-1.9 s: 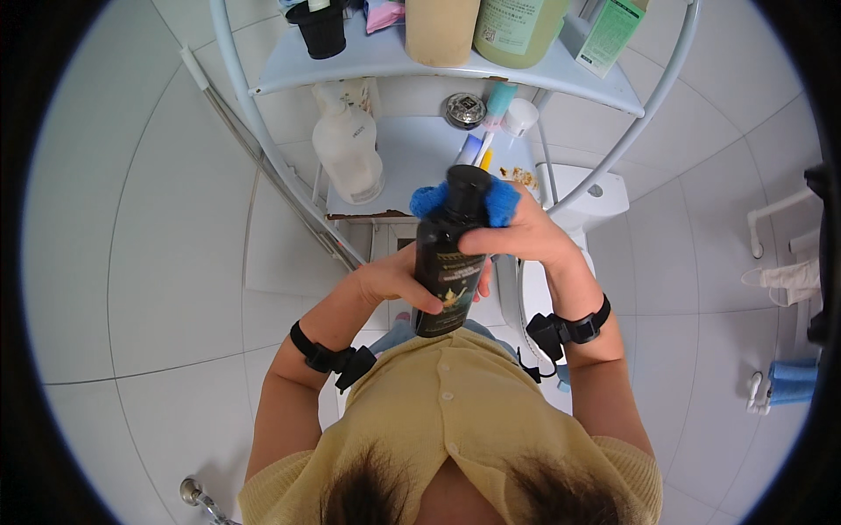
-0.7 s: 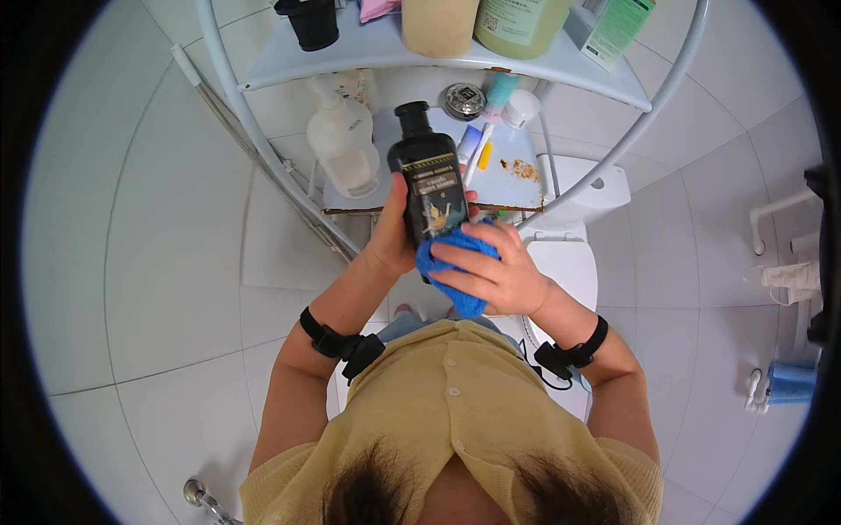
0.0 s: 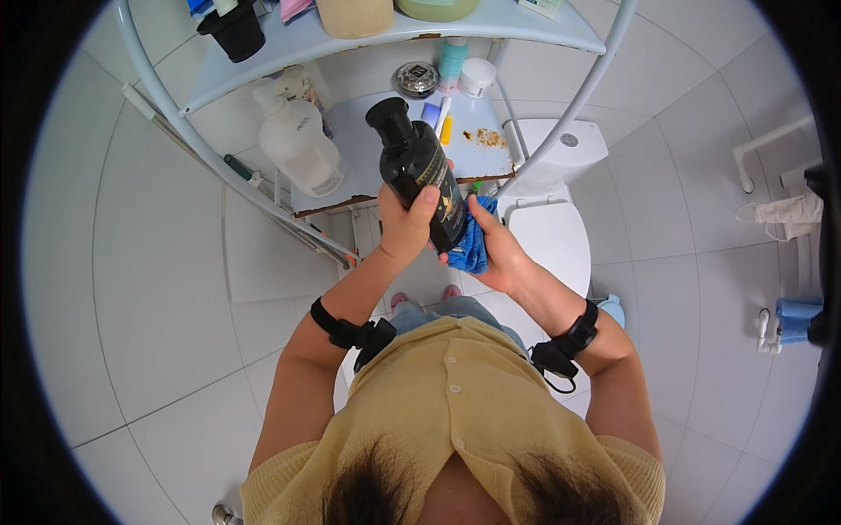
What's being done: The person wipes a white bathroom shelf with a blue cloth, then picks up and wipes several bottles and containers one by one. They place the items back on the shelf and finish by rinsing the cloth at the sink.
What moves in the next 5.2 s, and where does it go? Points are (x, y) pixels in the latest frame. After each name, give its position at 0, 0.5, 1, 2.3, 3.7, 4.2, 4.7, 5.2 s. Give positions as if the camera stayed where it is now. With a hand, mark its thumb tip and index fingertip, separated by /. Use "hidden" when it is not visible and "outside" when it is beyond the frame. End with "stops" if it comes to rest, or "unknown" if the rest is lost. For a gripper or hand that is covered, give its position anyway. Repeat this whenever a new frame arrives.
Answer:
blue cloth: (474, 239) (475, 237) (440, 209) (467, 159) (326, 172) (418, 156) (485, 189) (429, 186)
black shampoo bottle: (422, 177) (442, 182) (381, 171) (375, 80) (365, 77) stops
translucent bottle with white pump: (300, 144) (300, 144) (300, 144) (300, 144) (277, 253) (303, 151) (377, 78) (334, 84)
labelled bottle with purple pump: (307, 89) (307, 89) (307, 89) (307, 89) (307, 89) (307, 89) (307, 89) (282, 100)
left hand: (429, 185)/(431, 152) (436, 220)/(418, 161) (397, 184)/(395, 168) (379, 100)/(353, 89) (336, 274)/(286, 250) (357, 195)/(299, 155) (416, 104)/(352, 78) (327, 104)/(263, 111)
right hand: (472, 196)/(440, 209) (476, 198)/(451, 218) (448, 228)/(422, 206) (464, 169)/(454, 159) (348, 184)/(328, 166) (418, 166)/(403, 152) (482, 193)/(469, 180) (426, 186)/(418, 176)

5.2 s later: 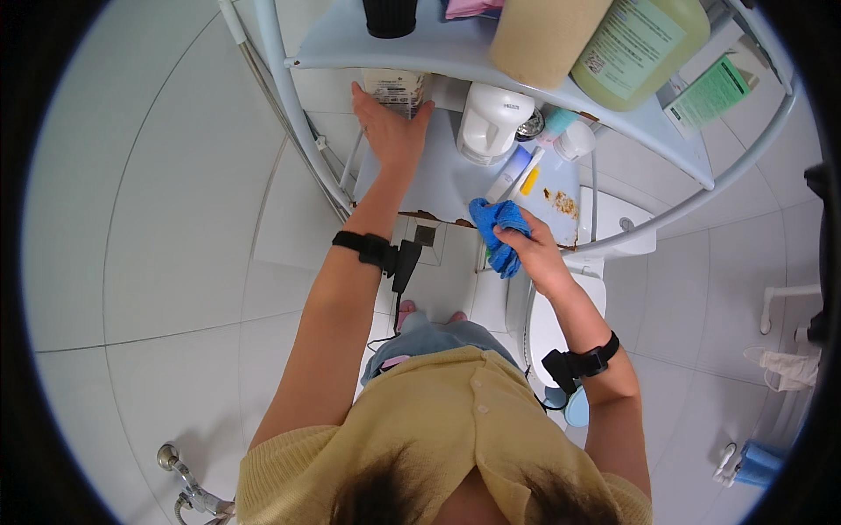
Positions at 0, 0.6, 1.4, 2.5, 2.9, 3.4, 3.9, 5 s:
blue cloth: (499, 232) (421, 127) (401, 174) (498, 275) (495, 266) (425, 215) (433, 106) (439, 112)
labelled bottle with purple pump: (396, 91) (333, 249) (326, 243) (468, 144) stops
white bottle with gold pump: hidden (406, 83) (406, 83) (404, 78) (409, 84) (352, 220) (327, 244) (332, 235)
left hand: (428, 106)/(361, 86) (380, 277)/(326, 239) (375, 273)/(325, 224) (413, 91)/(370, 69) (424, 91)/(385, 70) (373, 241)/(332, 209) (336, 265)/(307, 227) (337, 264)/(316, 217)
right hand: (497, 232)/(492, 219) (421, 149)/(425, 124) (423, 187)/(403, 172) (495, 273)/(487, 259) (493, 265)/(484, 247) (426, 212)/(426, 189) (423, 121)/(436, 107) (424, 131)/(435, 116)

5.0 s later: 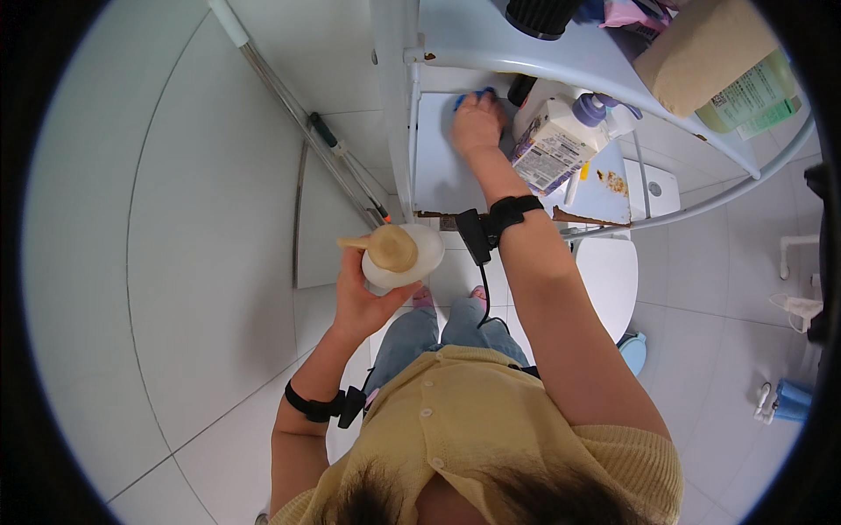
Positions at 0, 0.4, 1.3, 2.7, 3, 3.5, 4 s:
blue cloth: (470, 98) (433, 105) (511, 292) (651, 286) (688, 290) (659, 241) (590, 231)
white bottle with gold pump: (399, 253) (390, 260) (463, 209) (560, 260) (580, 292) (537, 244) (485, 214)
left hand: (417, 285)/(380, 238) (409, 292)/(370, 245) (474, 262)/(449, 192) (576, 323)/(574, 241) (559, 318)/(575, 226) (555, 329)/(539, 233) (516, 325)/(495, 220)
right hand: (459, 120)/(466, 103) (436, 124)/(430, 109) (513, 299)/(489, 291) (618, 320)/(648, 238) (633, 340)/(627, 268) (610, 286)/(593, 186) (540, 304)/(557, 221)

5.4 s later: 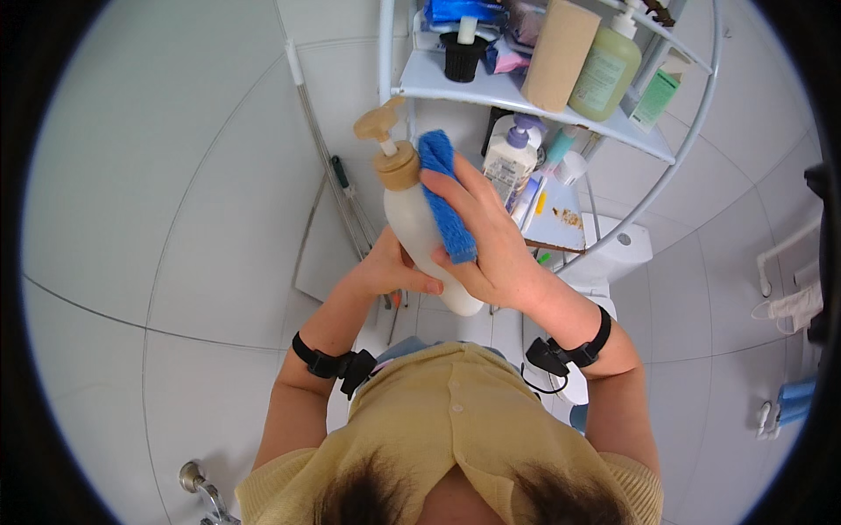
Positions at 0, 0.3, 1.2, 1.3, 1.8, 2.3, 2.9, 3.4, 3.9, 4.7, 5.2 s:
blue cloth: (445, 194) (466, 253) (514, 250) (516, 238) (539, 240) (543, 217) (495, 196) (535, 189) (498, 184) (475, 105) (483, 143)
translucent bottle with white pump: (503, 129) (503, 129) (503, 129) (503, 129) (503, 129) (503, 129) (503, 129) (503, 129) (482, 138) (474, 152) (474, 152)
labelled bottle with purple pump: (509, 163) (509, 163) (509, 163) (509, 163) (509, 163) (509, 163) (465, 142) (445, 134) (435, 137) stops
white bottle with gold pump: (420, 223) (405, 200) (445, 163) (450, 145) (457, 123) (451, 126) (441, 113) hidden hidden hidden hidden
left hand: (440, 286)/(446, 212) (425, 243)/(409, 187) (457, 188)/(429, 162) (459, 172)/(433, 147) (460, 147)/(438, 120) (445, 153)/(425, 126) (470, 189)/(435, 150) (431, 163)/(412, 144) (447, 189)/(435, 159) (413, 162)/(428, 151) (419, 149)/(436, 143)
right hand: (434, 255)/(434, 175) (443, 298)/(455, 227) (505, 252)/(498, 239) (508, 241)/(501, 228) (532, 241)/(526, 230) (534, 215)/(534, 208) (487, 197)/(483, 194) (522, 180)/(536, 161) (489, 182)/(502, 159) (497, 123)/(479, 89) (517, 163)/(495, 122)

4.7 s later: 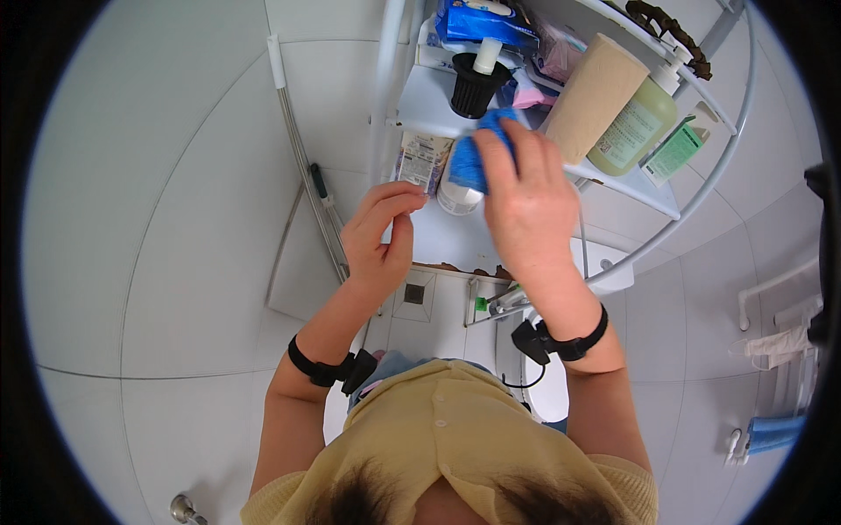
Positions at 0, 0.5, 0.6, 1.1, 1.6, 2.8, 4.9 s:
blue cloth: (478, 151) (485, 200) (556, 211) (653, 211) (674, 257) (600, 280) (509, 257)
green carton: (675, 152) (675, 152) (675, 152) (675, 152) (663, 129) (428, 192) (442, 197)
left hand: (400, 209)/(419, 201) (408, 198)/(431, 196) (432, 204)/(455, 204) (565, 220)/(586, 223) (654, 170)/(645, 116) (434, 216)/(406, 199) (433, 289)/(439, 280)
right hand: (501, 173)/(487, 134) (519, 221)/(502, 179) (576, 233)/(573, 192) (650, 235)/(650, 205) (672, 265)/(683, 245) (611, 285)/(604, 257) (507, 257)/(500, 246)

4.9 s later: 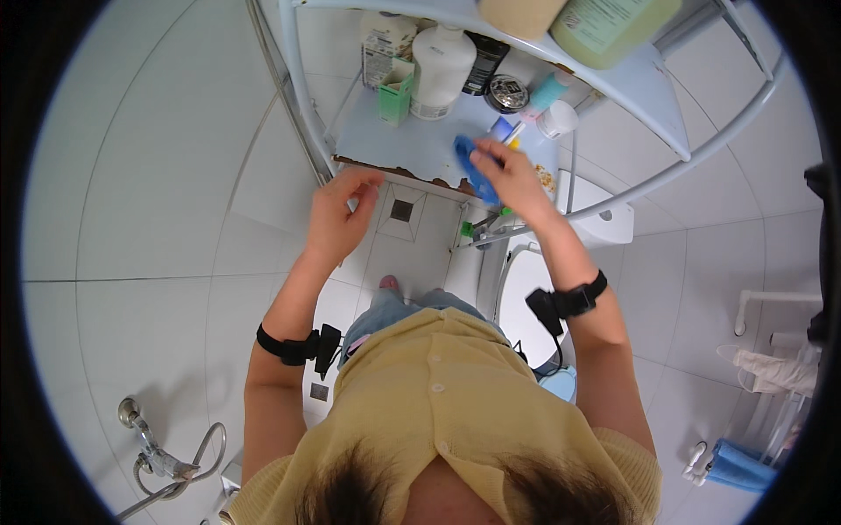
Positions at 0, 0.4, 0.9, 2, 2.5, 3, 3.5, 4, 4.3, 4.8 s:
blue cloth: (474, 168) (434, 138) (530, 163) (379, 257) (334, 473) outside outside outside (276, 511) (274, 509)
chrome faucet handle: hidden hidden hidden outside outside outside outside (238, 514) stops
left hand: (372, 189)/(380, 179) (365, 203)/(371, 195) (407, 180)/(417, 177) (341, 320)/(344, 308) (349, 483)/(330, 474) outside outside outside/(295, 522) (273, 517)/(271, 506) (271, 515)/(269, 504)
right hand: (470, 167)/(467, 156) (440, 155)/(434, 147) (531, 176)/(526, 160) (383, 214)/(359, 233) (323, 482)/(315, 470) outside outside (243, 510)/(236, 513) stops

